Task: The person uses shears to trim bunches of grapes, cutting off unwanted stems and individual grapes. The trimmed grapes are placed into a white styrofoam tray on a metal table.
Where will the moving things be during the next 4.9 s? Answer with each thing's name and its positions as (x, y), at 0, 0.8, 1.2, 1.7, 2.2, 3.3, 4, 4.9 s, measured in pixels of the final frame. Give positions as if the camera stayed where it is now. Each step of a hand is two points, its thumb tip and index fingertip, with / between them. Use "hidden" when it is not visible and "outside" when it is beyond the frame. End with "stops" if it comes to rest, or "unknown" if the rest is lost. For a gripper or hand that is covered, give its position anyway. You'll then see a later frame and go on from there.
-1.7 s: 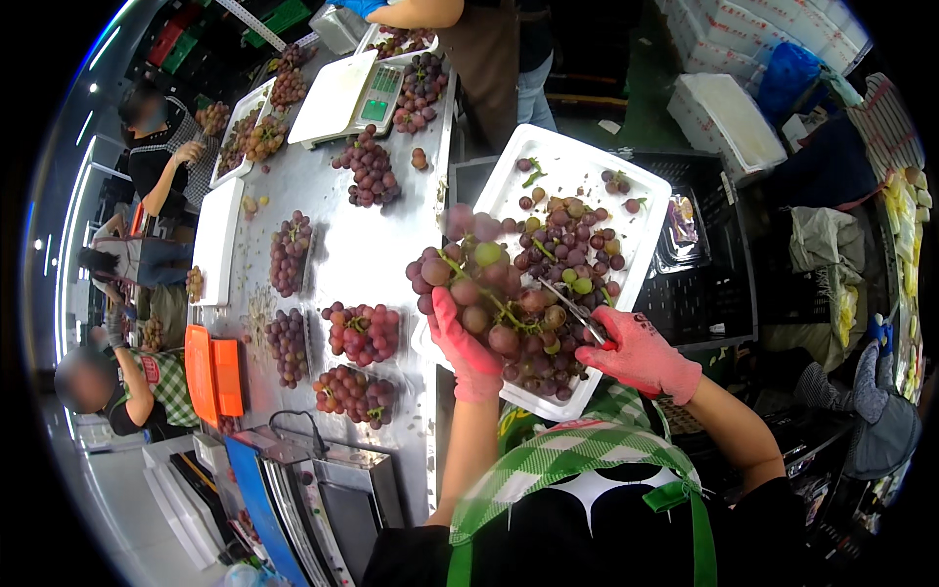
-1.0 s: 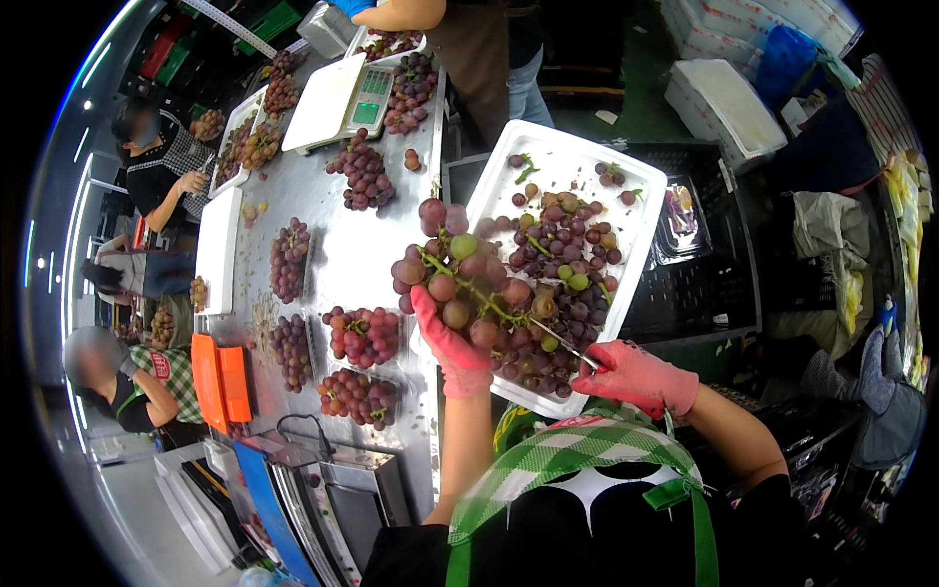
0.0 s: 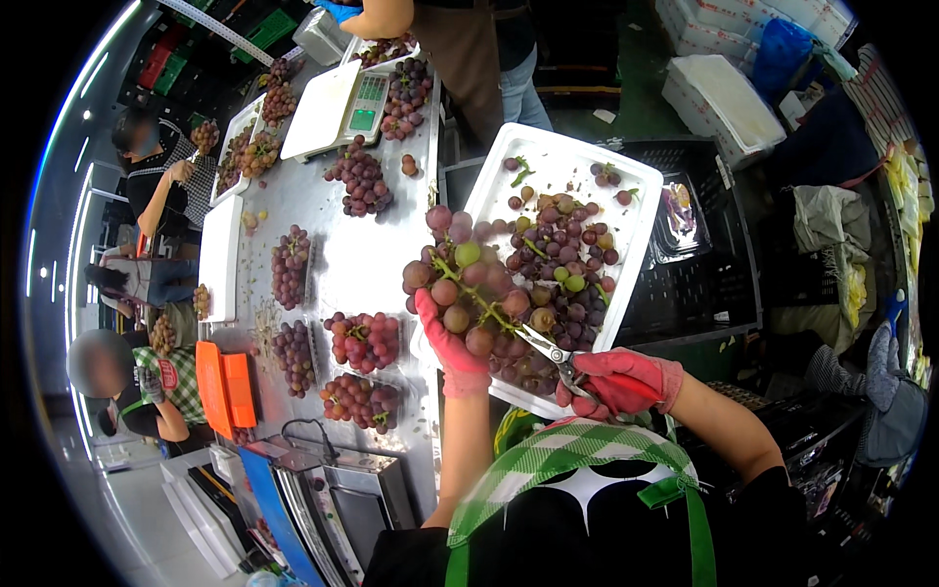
large bunch of red grapes: (474, 288) (471, 285) (472, 286) (475, 286) (464, 284) (443, 289) stops
red-handled metal shears: (563, 360) (565, 354) (571, 355) (571, 362) (589, 370) (560, 368) (553, 352) (559, 359)
left hand: (419, 293)/(444, 260) (417, 294)/(432, 258) (418, 291)/(436, 257) (429, 289)/(430, 259) (427, 293)/(425, 265) (399, 301)/(411, 268) (411, 310)/(403, 276) (395, 309)/(403, 269)
right hand: (580, 354)/(561, 396) (573, 359)/(575, 392) (564, 374)/(574, 390) (560, 381)/(579, 383) (583, 393)/(587, 404) (558, 393)/(575, 372) (552, 382)/(579, 357) (561, 383)/(580, 356)

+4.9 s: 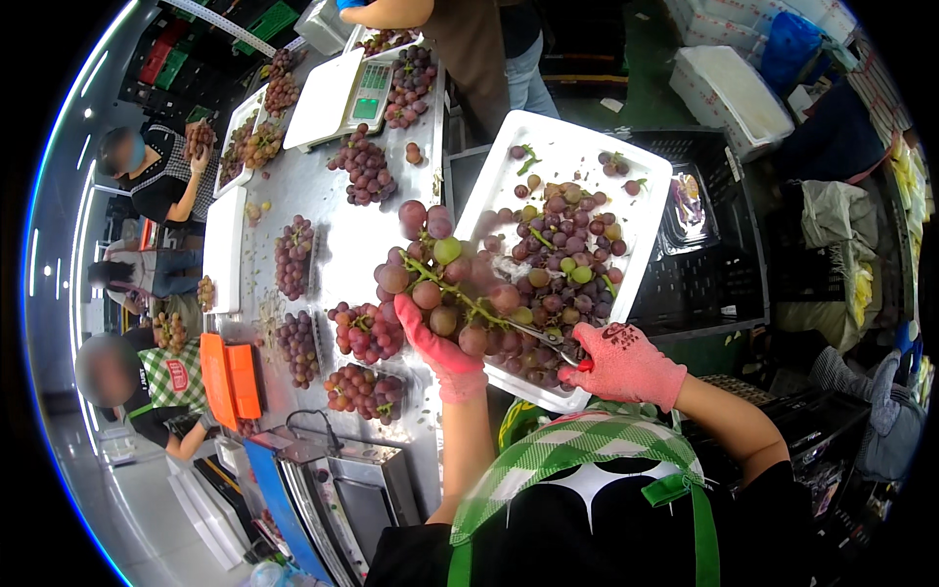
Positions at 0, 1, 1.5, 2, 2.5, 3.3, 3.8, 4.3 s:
large bunch of red grapes: (450, 283) (475, 272) (484, 272) (478, 272) (490, 276) (490, 280) (495, 280) (487, 283)
red-handled metal shears: (565, 352) (565, 351) (565, 352) (558, 342) (564, 328) (566, 319) (558, 314) (570, 318)
left hand: (398, 301)/(407, 259) (439, 271)/(449, 231) (443, 268)/(450, 237) (437, 275)/(452, 242) (470, 281)/(462, 267) (465, 284)/(463, 260) (471, 282)/(467, 264) (455, 287)/(460, 256)
right hand: (566, 376)/(586, 349) (553, 367)/(573, 394) (552, 361)/(569, 392) (557, 373)/(580, 343) (582, 357)/(596, 324) (594, 337)/(600, 304) (593, 328)/(585, 296) (598, 331)/(597, 306)

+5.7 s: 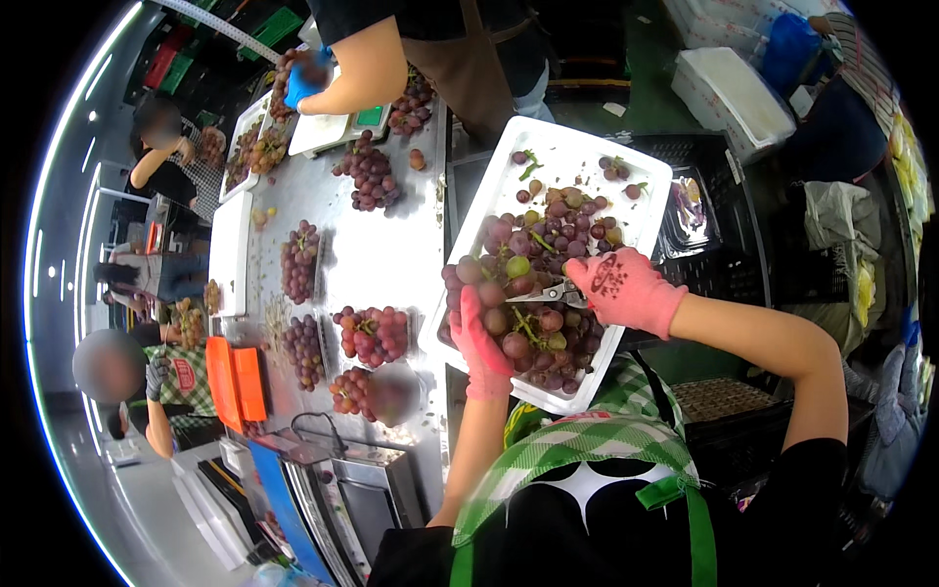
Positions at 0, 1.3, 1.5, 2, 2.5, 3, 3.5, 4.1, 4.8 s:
large bunch of red grapes: (508, 291) (518, 290) (515, 292) (525, 306) (512, 297) (526, 296) (517, 303) (532, 298) (512, 304)
red-handled metal shears: (562, 293) (557, 292) (555, 292) (552, 268) (589, 229) (590, 282) hidden hidden (579, 331)
left hand: (467, 292)/(476, 273) (497, 294)/(505, 263) (515, 295)/(518, 262) (493, 285)/(498, 268) (470, 276)/(477, 269) (493, 279)/(498, 261) (490, 283)/(501, 267) (506, 294)/(507, 273) (433, 295)/(456, 272)
right hand: (597, 301)/(591, 278) (584, 249)/(574, 243) (588, 249)/(583, 243) (554, 249)/(574, 238) (613, 242)/(604, 214) (560, 256)/(549, 244) (560, 274)/(530, 264) (574, 261)/(541, 260) (569, 265)/(518, 262)

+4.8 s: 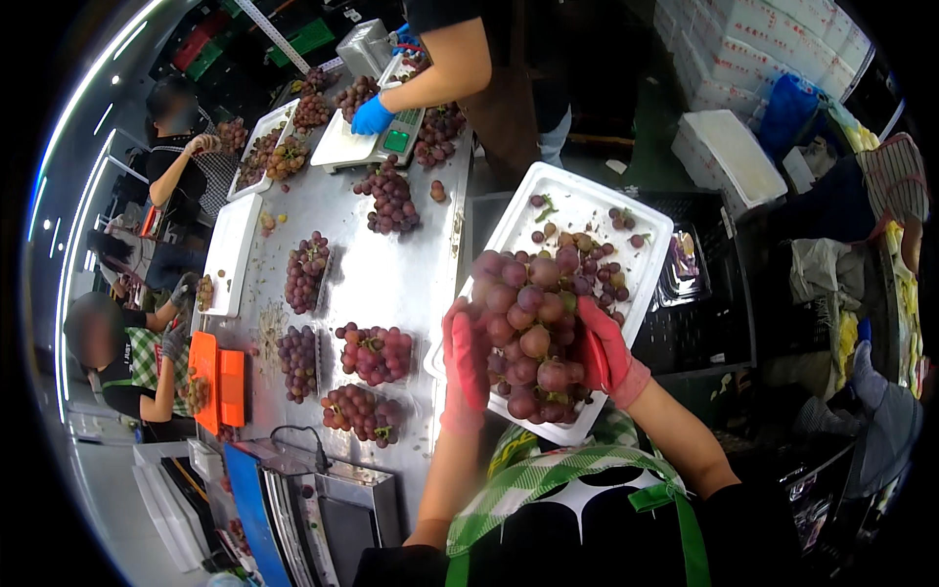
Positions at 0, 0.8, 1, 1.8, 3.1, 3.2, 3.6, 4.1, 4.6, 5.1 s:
large bunch of red grapes: (528, 330) (481, 349) (487, 351) (495, 351) (521, 358) (519, 358) (508, 359) (514, 362) (515, 364) (486, 353)
red-handled metal shears: (590, 357) (603, 329) (596, 331) (592, 364) (568, 354) (582, 361) (583, 342) (573, 336) (559, 328) (563, 314)
left hand: (454, 315)/(474, 298) (487, 334)/(482, 309) (481, 333)/(479, 310) (492, 333)/(482, 308) (472, 335)/(514, 305) (463, 335)/(507, 304) (457, 323)/(500, 308) (487, 339)/(505, 317) (476, 337)/(511, 315) (440, 333)/(475, 307)
right hand: (586, 296)/(538, 291) (581, 347)/(578, 314) (578, 358)/(573, 327) (580, 397)/(575, 360) (621, 339)/(604, 317) (624, 346)/(606, 323) (602, 367)/(618, 336) (602, 359)/(608, 321) (598, 335)/(602, 318) (589, 335)/(603, 308)

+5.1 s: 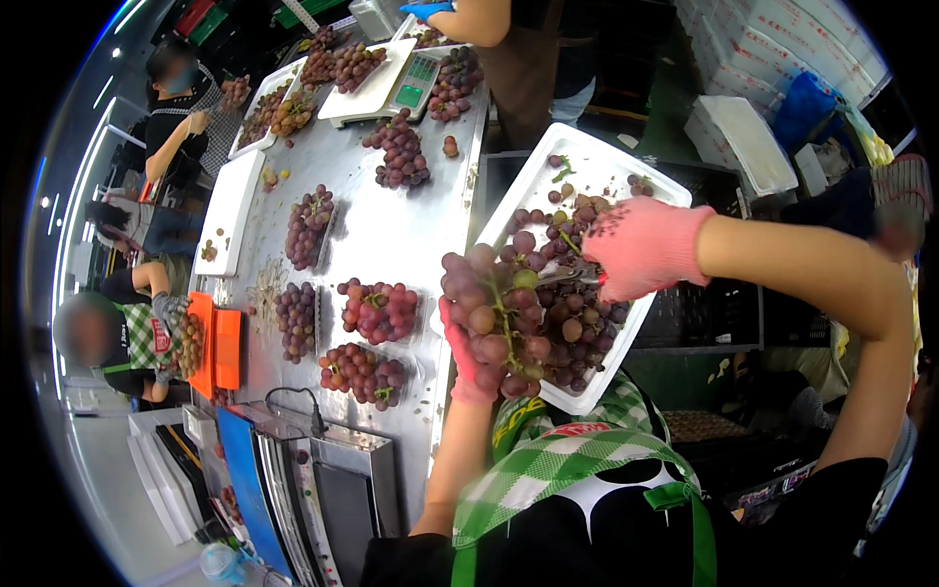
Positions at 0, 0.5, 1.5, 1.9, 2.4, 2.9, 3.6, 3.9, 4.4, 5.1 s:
large bunch of red grapes: (499, 311) (476, 314) (496, 298) (499, 301) (503, 299) (501, 295) (480, 287) (481, 290) (516, 302) (453, 310)
red-handled metal shears: (584, 273) (622, 301) (589, 363) (590, 361) (591, 364) (589, 363) (597, 379) (593, 374) (597, 360) (576, 357)
left hand: (452, 287)/(489, 262) (450, 305)/(491, 299) (451, 276)/(481, 273) (453, 276)/(477, 266) (486, 301)/(471, 265) (464, 291)/(475, 259) (444, 291)/(465, 259) (443, 296)/(464, 261) (558, 330)/(516, 284) (432, 309)/(467, 284)
right hand: (612, 296)/(625, 270) (650, 318)/(646, 288) (594, 395)/(599, 356) (597, 387)/(605, 353) (597, 394)/(605, 361) (595, 390)/(605, 359) (600, 409)/(603, 404) (598, 404)/(611, 403) (620, 386)/(647, 371) (596, 378)/(608, 349)

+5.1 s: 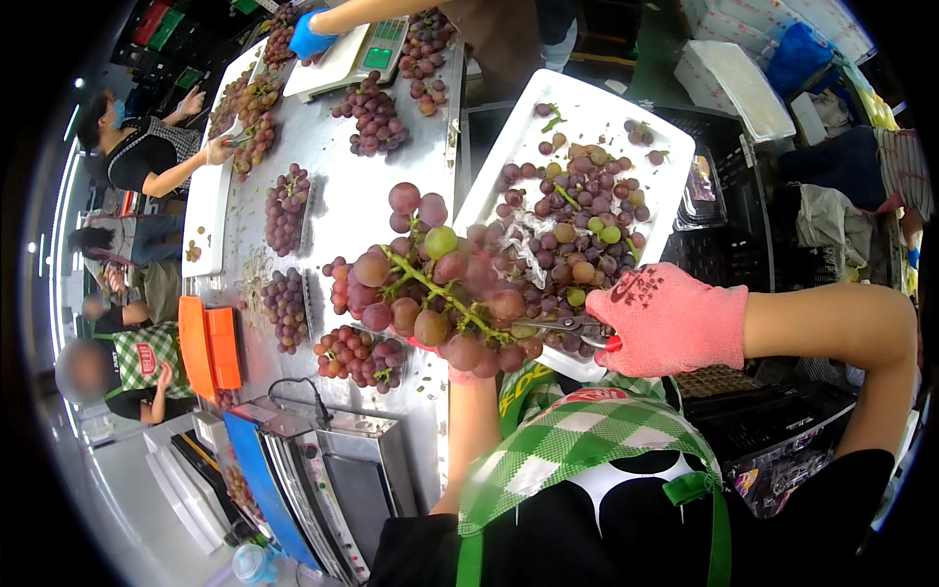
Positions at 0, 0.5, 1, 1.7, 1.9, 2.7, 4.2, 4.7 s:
large bunch of red grapes: (443, 288) (465, 286) (459, 252) (475, 241) (461, 238) (491, 237) (498, 217) (512, 228)
red-handled metal shears: (584, 329) (575, 324) (585, 284) (589, 283) (594, 278) (592, 308) (567, 271) (570, 267)
left hand: (421, 287)/(456, 257) (424, 279)/(464, 211) (416, 250)/(436, 216) (415, 238)/(444, 205) (413, 237)/(446, 198) (461, 221)/(497, 188) (440, 204)/(482, 159) (519, 253)/(466, 213)
right hand: (607, 352)/(618, 318) (591, 347)/(602, 306) (640, 289)/(631, 268) (638, 287)/(629, 259) (635, 295)/(633, 266) (604, 338)/(614, 301) (574, 299)/(591, 262) (582, 297)/(593, 265)

